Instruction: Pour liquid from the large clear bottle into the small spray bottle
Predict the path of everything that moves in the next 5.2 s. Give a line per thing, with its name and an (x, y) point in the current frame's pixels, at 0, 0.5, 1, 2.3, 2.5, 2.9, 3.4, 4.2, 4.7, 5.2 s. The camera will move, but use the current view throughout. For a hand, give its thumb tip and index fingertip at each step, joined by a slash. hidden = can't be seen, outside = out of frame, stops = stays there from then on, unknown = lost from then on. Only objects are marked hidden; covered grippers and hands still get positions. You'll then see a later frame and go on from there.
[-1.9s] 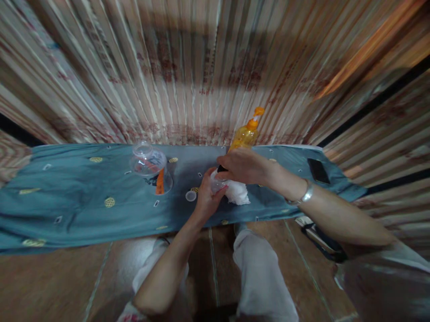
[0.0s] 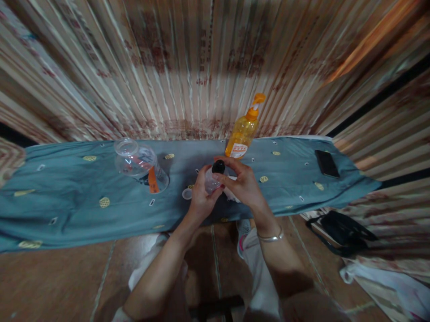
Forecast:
left hand: (221, 185)/(211, 166) (221, 185)/(211, 167) (221, 185)/(210, 166) (220, 186)/(210, 166) (221, 185)/(211, 167) (221, 185)/(210, 167) (221, 184)/(210, 167) (220, 185)/(210, 167) (224, 189)/(203, 161) (211, 193)/(204, 171)
right hand: (208, 175)/(211, 161) (206, 176)/(213, 160) (206, 176)/(212, 160) (206, 178)/(212, 159) (206, 175)/(211, 163) (206, 175)/(210, 163) (207, 174)/(210, 162) (205, 172)/(209, 161) (212, 189)/(214, 159) (214, 191)/(210, 177)

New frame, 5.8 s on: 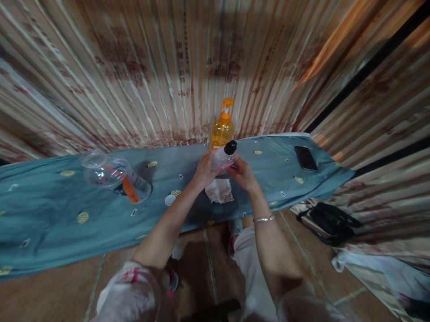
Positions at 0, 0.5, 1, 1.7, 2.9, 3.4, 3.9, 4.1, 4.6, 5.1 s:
large clear bottle with orange label: (118, 177) (118, 177) (118, 177) (118, 177) (143, 175) (163, 179) (168, 184) (169, 185) (169, 185) (169, 181)
white bottle cap: (170, 200) (170, 200) (170, 200) (172, 201) (179, 178) (189, 170) (194, 177) (193, 178) (194, 178) (178, 169)
left hand: (222, 169)/(220, 150) (223, 166)/(220, 147) (217, 180)/(214, 160) (181, 202)/(175, 186) (157, 185)/(131, 168) (172, 187)/(152, 169) (178, 191)/(166, 173) (178, 192)/(167, 173) (178, 192)/(167, 172) (179, 188)/(162, 169)

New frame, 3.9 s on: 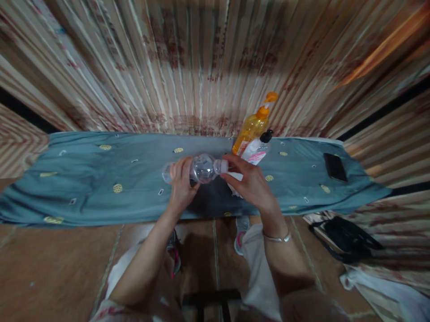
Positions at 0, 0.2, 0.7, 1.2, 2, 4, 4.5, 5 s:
large clear bottle with orange label: (193, 170) (194, 170) (194, 171) (196, 167) (193, 165) (193, 167) (200, 165) (206, 163)
white bottle cap: (224, 166) (223, 167) (224, 167) (213, 155) (200, 149) (196, 143) (199, 139) (203, 135)
white tissue: (235, 183) (235, 183) (235, 183) (235, 183) (235, 183) (232, 178) (229, 160) (223, 159)
left hand: (201, 178)/(192, 159) (200, 179)/(194, 159) (201, 179)/(194, 159) (202, 176)/(190, 154) (200, 176)/(184, 154) (202, 176)/(185, 158) unknown
right hand: (222, 175)/(217, 159) (223, 175)/(215, 161) (219, 173)/(216, 161) (212, 162)/(205, 152) (194, 159)/(198, 149) (234, 185)/(235, 172) (231, 160)/(225, 148) (226, 169)/(220, 150)

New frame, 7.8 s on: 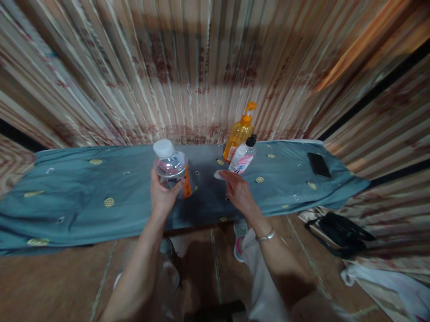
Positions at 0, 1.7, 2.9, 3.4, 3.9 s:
white tissue: (220, 175) (226, 187) stops
black smartphone: (318, 165) (318, 165) (318, 166) (320, 176) (323, 189)
left hand: (185, 179)/(161, 162) (250, 225)/(246, 199) unknown
right hand: (229, 183)/(215, 173) (225, 201)/(224, 184) (310, 173)/(326, 171) unknown

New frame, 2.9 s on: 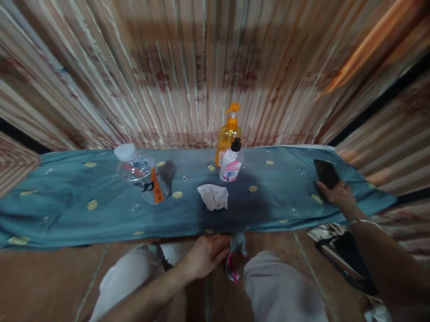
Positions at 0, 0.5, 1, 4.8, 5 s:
black smartphone: (327, 175) (329, 188) (331, 206) hidden hidden

